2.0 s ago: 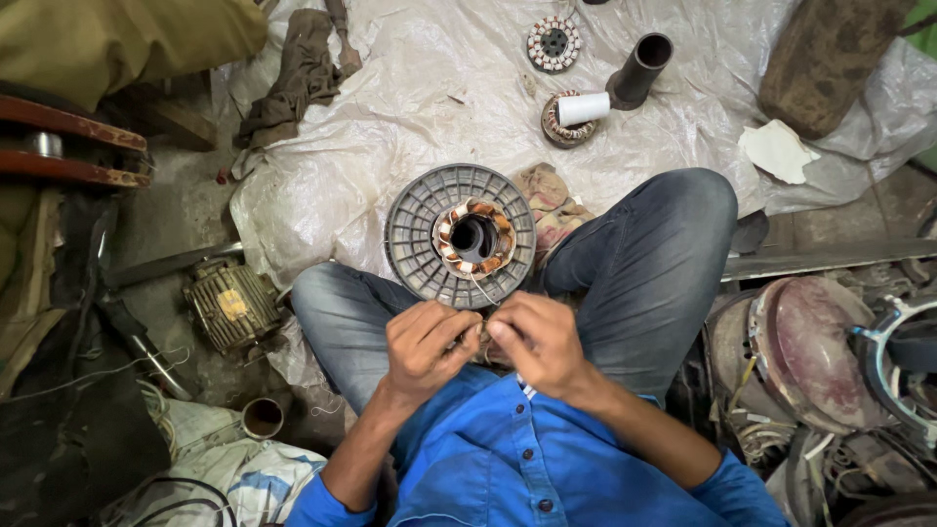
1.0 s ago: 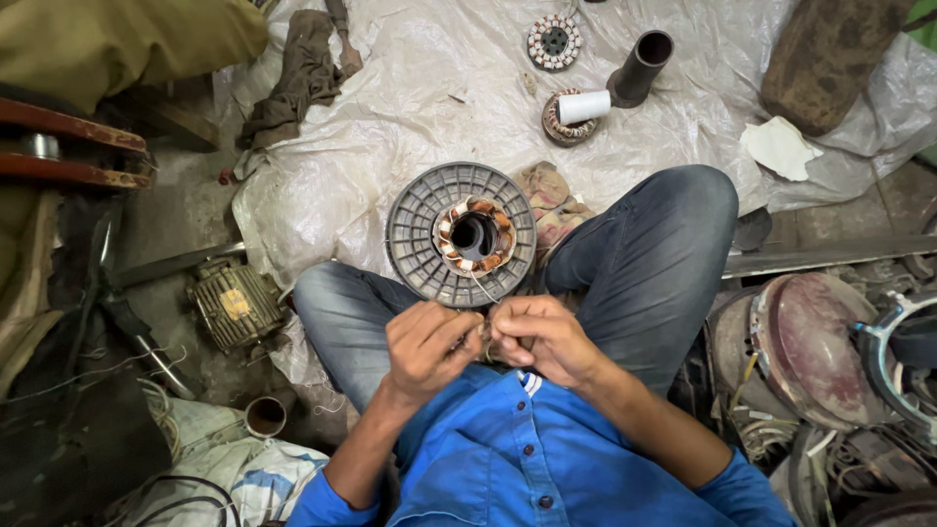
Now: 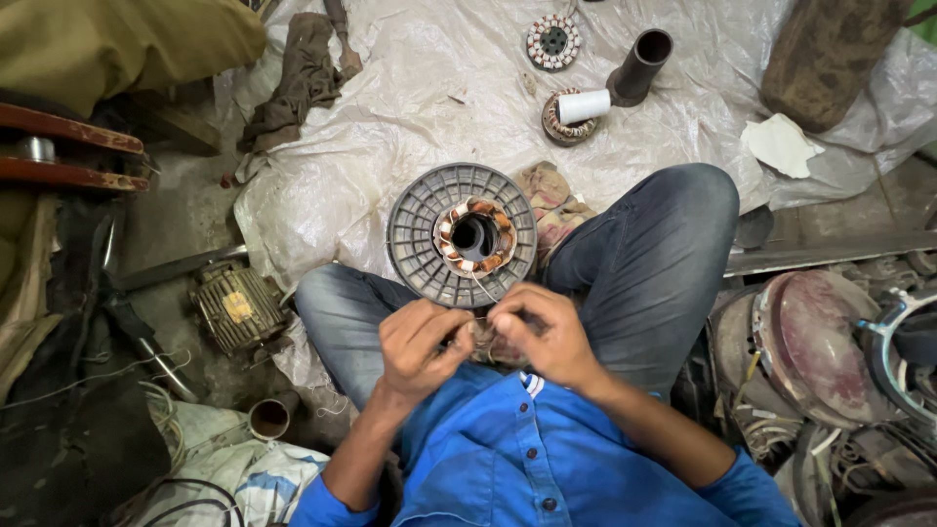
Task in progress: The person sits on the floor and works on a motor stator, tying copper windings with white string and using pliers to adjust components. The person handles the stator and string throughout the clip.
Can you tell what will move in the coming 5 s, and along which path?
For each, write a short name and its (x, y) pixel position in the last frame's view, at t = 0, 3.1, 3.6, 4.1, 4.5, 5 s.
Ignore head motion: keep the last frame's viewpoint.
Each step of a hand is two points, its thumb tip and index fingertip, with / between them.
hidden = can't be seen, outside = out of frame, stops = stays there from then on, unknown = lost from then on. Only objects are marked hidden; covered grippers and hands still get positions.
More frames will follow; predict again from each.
black metal scissors: hidden (616, 40) (649, 59) (699, 87) (636, 257) (522, 280)
ribbed dark plastic spool: (461, 236) (461, 236) (433, 401) (466, 243) (471, 222) (471, 222)
copper-wound motor stator: (474, 236) hidden (445, 457) (483, 243) (490, 226) (490, 226)
short white lead wire: (485, 290) hidden hidden (476, 272) stops
left hand: (473, 325)/(465, 317) (384, 508)/(385, 511) (396, 381)/(397, 365) (415, 200)/(418, 193) (441, 293)/(444, 287) (449, 296)/(451, 295)

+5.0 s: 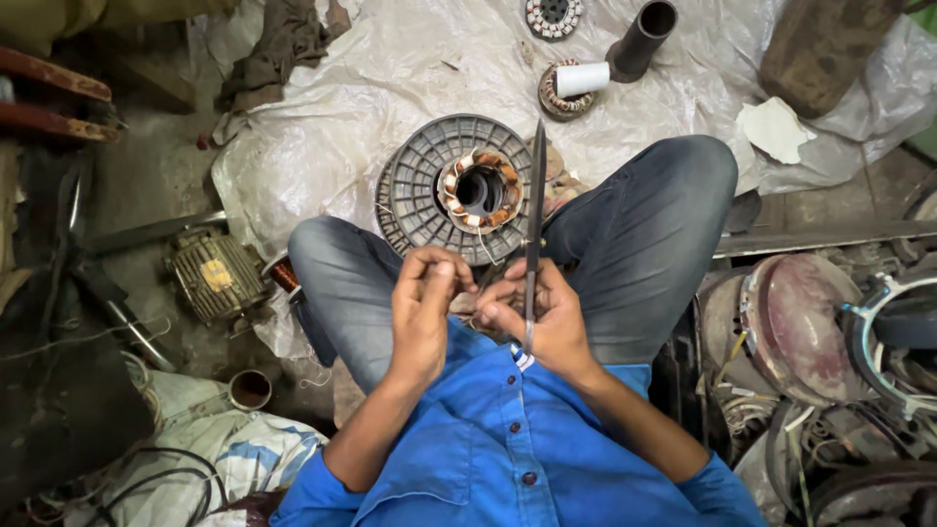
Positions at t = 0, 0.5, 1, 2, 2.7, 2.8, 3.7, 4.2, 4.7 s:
black metal scissors: (533, 246) (631, 210) (602, 209) outside (546, 117) stops
short white lead wire: (485, 247) (485, 247) (485, 247) (496, 267) (508, 231) (507, 234) (490, 273) stops
bundle of white string: hidden hidden hidden hidden hidden hidden outside (472, 180) (495, 226)
left hand: (455, 265)/(457, 263) outside (551, 332)/(553, 301) (519, 347)/(518, 327) (482, 262)/(482, 252) (483, 272)/(481, 256) (389, 260)/(375, 247) (471, 230)/(456, 191) (495, 254)/(482, 221)
right hand: (492, 307)/(509, 273) (572, 267)/(594, 228) (561, 276)/(580, 229) (623, 61)/outside (592, 76)/(593, 71) (580, 21)/(578, 10) outside (502, 178)/(491, 150) (523, 242)/(519, 228)

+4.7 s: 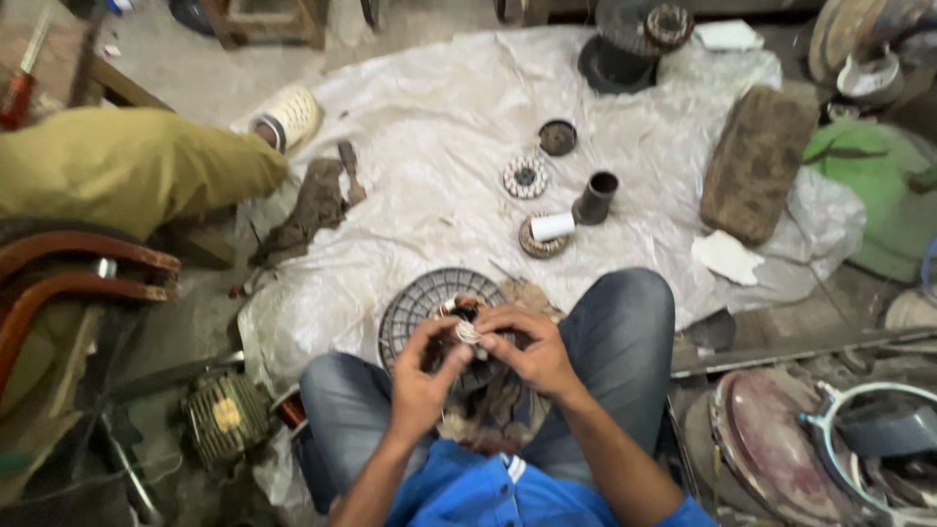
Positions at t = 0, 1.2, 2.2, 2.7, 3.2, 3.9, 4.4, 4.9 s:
bundle of white string: (467, 334) (479, 303) (478, 319) (477, 314) (499, 328) (492, 355) (507, 381) (529, 356)
left hand: (467, 354)/(458, 330) (399, 311)/(403, 305) (478, 333)/(472, 318) (458, 329)/(464, 324) (344, 312)/(358, 317) (488, 378)/(484, 330) (402, 343)/(412, 340) (468, 361)/(471, 352)
right hand: (487, 346)/(485, 335) (555, 302)/(556, 291) (536, 278)/(535, 274) (492, 331)/(494, 320) (630, 308)/(611, 316) (516, 355)/(506, 345) (566, 344)/(558, 321) (545, 372)/(543, 355)

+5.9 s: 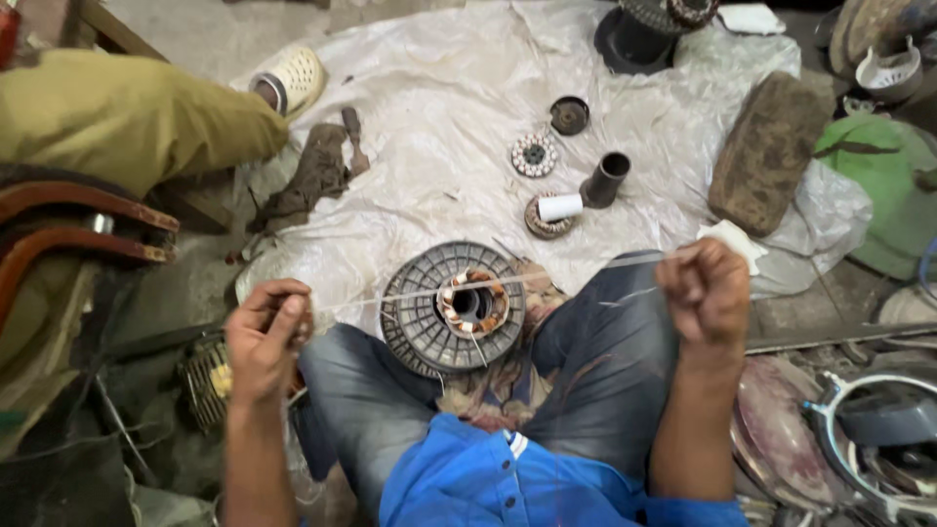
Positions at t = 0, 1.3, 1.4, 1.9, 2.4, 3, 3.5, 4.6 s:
bundle of white string: (468, 285) (428, 325) (443, 307) (460, 336) (494, 323) (549, 298) (489, 299) (528, 309)
left hand: (308, 306)/(312, 294) (373, 305)/(382, 301) (381, 306)/(390, 302) (389, 324)/(391, 311) (439, 371)/(445, 362) (320, 329)/(335, 335) (107, 304)/(135, 305) (373, 349)/(375, 342)
right hand: (709, 249)/(687, 265) (557, 323)/(553, 323) (552, 324)/(546, 322) (519, 310)/(512, 305) (568, 283)/(556, 283) (754, 263)/(723, 231) (743, 257)/(761, 242) (735, 262)/(719, 280)

